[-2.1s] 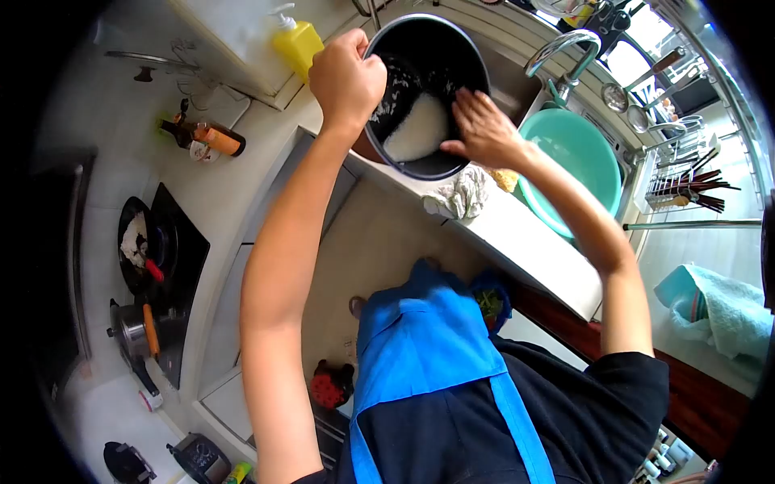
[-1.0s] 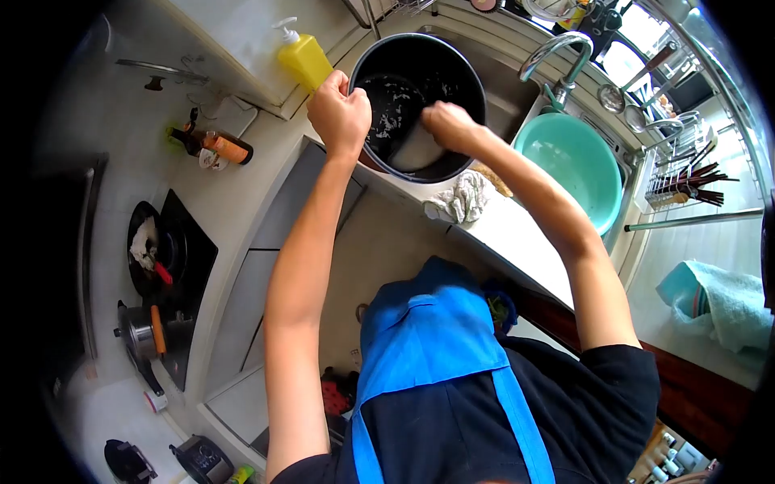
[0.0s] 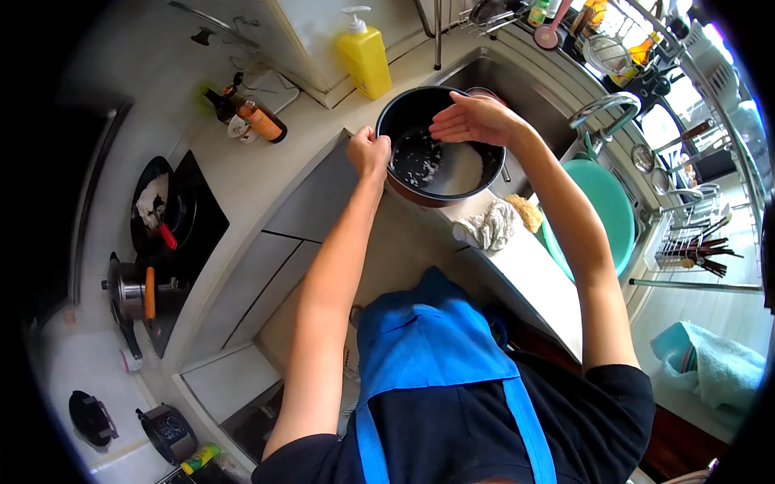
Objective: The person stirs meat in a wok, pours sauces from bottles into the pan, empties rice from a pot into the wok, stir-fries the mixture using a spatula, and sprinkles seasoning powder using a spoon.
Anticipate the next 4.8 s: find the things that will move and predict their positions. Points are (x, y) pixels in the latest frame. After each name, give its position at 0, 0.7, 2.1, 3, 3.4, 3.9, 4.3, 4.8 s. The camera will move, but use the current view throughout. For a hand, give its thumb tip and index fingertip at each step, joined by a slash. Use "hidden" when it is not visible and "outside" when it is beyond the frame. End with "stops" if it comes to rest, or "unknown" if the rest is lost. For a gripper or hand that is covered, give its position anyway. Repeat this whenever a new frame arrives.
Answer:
rice cooker inner pot: (441, 145) (422, 151) (105, 336) stops
metal spatula with red handle: (163, 230) (163, 230) (131, 228) (125, 218) (119, 197) (139, 195) (145, 230) (139, 213)
left hand: (379, 143)/(372, 147) (375, 137)/(357, 145) (145, 324)/(150, 321) (141, 307)/(147, 302) (142, 305)/(145, 298) (148, 309)/(148, 292) stops
right hand: (449, 95)/(437, 122) (420, 122)/(414, 123) (137, 230)/(146, 226) (131, 210)/(130, 208) (105, 187)/(107, 180) (131, 181)/(129, 176) (149, 228)/(151, 229) (143, 213)/(151, 208)

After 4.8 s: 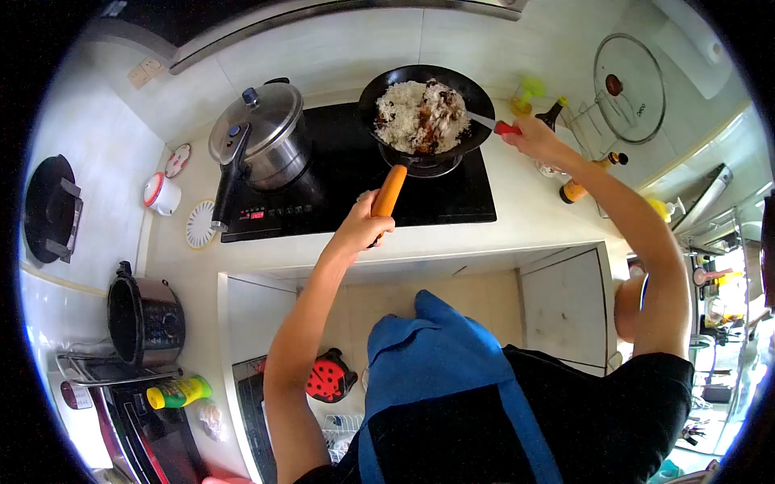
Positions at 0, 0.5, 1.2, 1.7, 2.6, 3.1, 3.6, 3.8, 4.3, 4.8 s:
metal spatula with red handle: (484, 122) (473, 87) (468, 96) (470, 78) (461, 133) (467, 101) (425, 64) (437, 78) (487, 95) (464, 136)
right hand: (504, 136)/(515, 146) (480, 55)/(488, 62) (497, 105)/(506, 98) (495, 68)/(495, 60) (478, 142)/(492, 155) (500, 118)/(511, 111) (457, 61)/(458, 58) (477, 77)/(477, 75) (508, 79)/(518, 81) (485, 145)/(496, 156)

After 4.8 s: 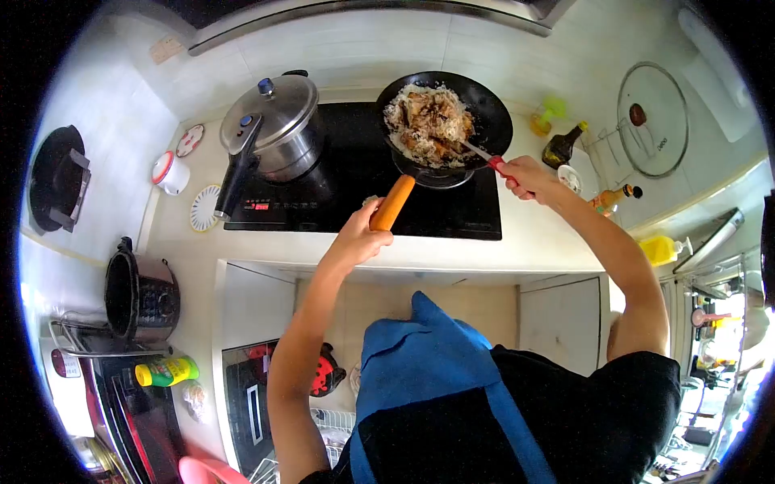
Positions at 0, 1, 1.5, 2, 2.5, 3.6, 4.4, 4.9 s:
metal spatula with red handle: (478, 152) (483, 83) (471, 80) (496, 135) (469, 160) (506, 101) (448, 82) (507, 94)
right hand: (498, 165)/(508, 177) (517, 80)/(515, 78) (521, 70)/(521, 63) (518, 120)/(536, 132) (482, 177)/(489, 185) (534, 91)/(543, 92) (494, 72)/(486, 70) (566, 96)/(553, 81)

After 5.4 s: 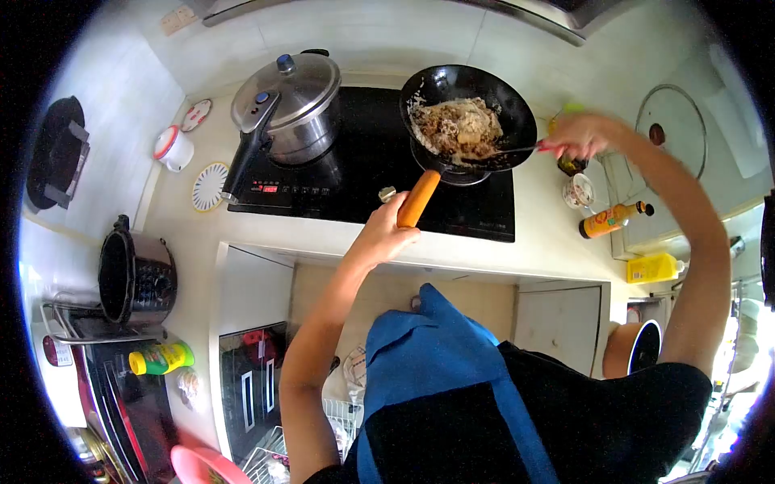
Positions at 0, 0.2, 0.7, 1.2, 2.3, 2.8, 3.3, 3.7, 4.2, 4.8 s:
metal spatula with red handle: (512, 150) (486, 164) (518, 150) (524, 109) (497, 151) (523, 133) (543, 116) (521, 128) (520, 151) (522, 148)
left hand: (416, 233)/(409, 198) (416, 236)/(411, 201) (417, 238)/(418, 205) (417, 237)/(416, 205) (417, 234)/(411, 197) (416, 234)/(410, 198) (416, 233)/(408, 198) (414, 236)/(408, 199) (428, 233)/(419, 200) (342, 337)/(343, 334)
right hand: (542, 143)/(560, 158) (494, 175)/(499, 183) (525, 170)/(530, 180) (550, 131)/(559, 126) (506, 166)/(520, 173) (553, 139)/(554, 161) (566, 100)/(590, 105) (549, 130)/(561, 135) (540, 175)/(547, 185) (537, 174)/(529, 153)

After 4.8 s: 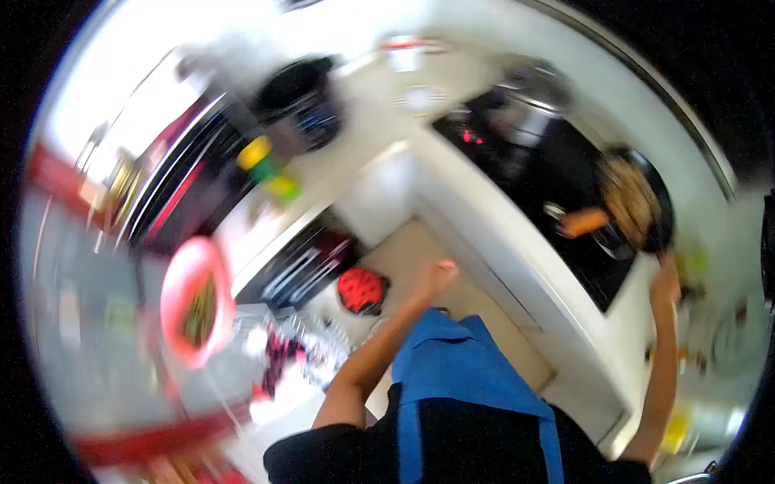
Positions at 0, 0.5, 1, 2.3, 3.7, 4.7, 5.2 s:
left hand: (451, 271)/(451, 270) (396, 379)/(393, 378) (284, 481)/(288, 481) outside outside outside (421, 481)/(457, 471)
right hand: (657, 274)/(662, 255) (601, 255)/(603, 241) (270, 480)/(267, 479) outside outside outside outside

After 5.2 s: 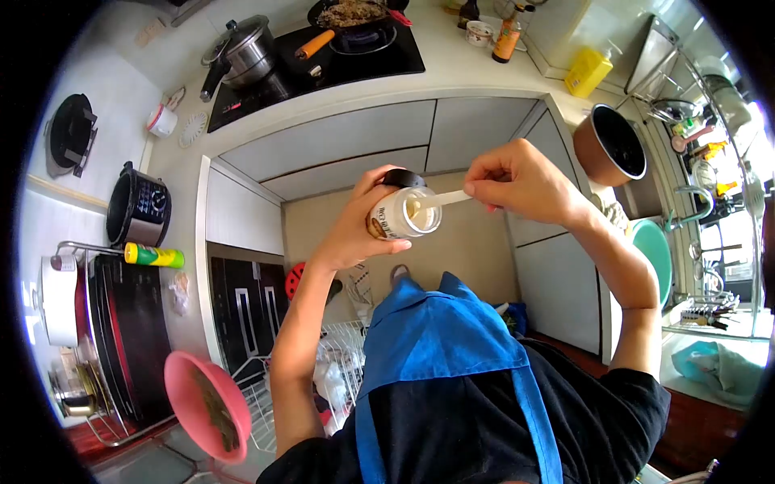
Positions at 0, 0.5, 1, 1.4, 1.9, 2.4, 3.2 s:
seasoning powder jar: (402, 214) (335, 147) (341, 69) (342, 55) (347, 50) (345, 47) (353, 45)
black jar lid: (402, 179) (334, 119) (340, 52) (338, 42) (341, 39) (340, 36) (347, 33)
small white plastic spoon: (438, 201) (361, 117) outside outside outside outside outside
left hand: (410, 248)/(413, 199) (349, 173)/(344, 132) (360, 82)/(343, 63) (365, 61)/(345, 51) (367, 55)/(347, 47) (368, 50)/(349, 43) (374, 50)/(356, 42)
right hand: (472, 193)/(475, 200) (397, 95)/(402, 108) outside outside outside outside outside

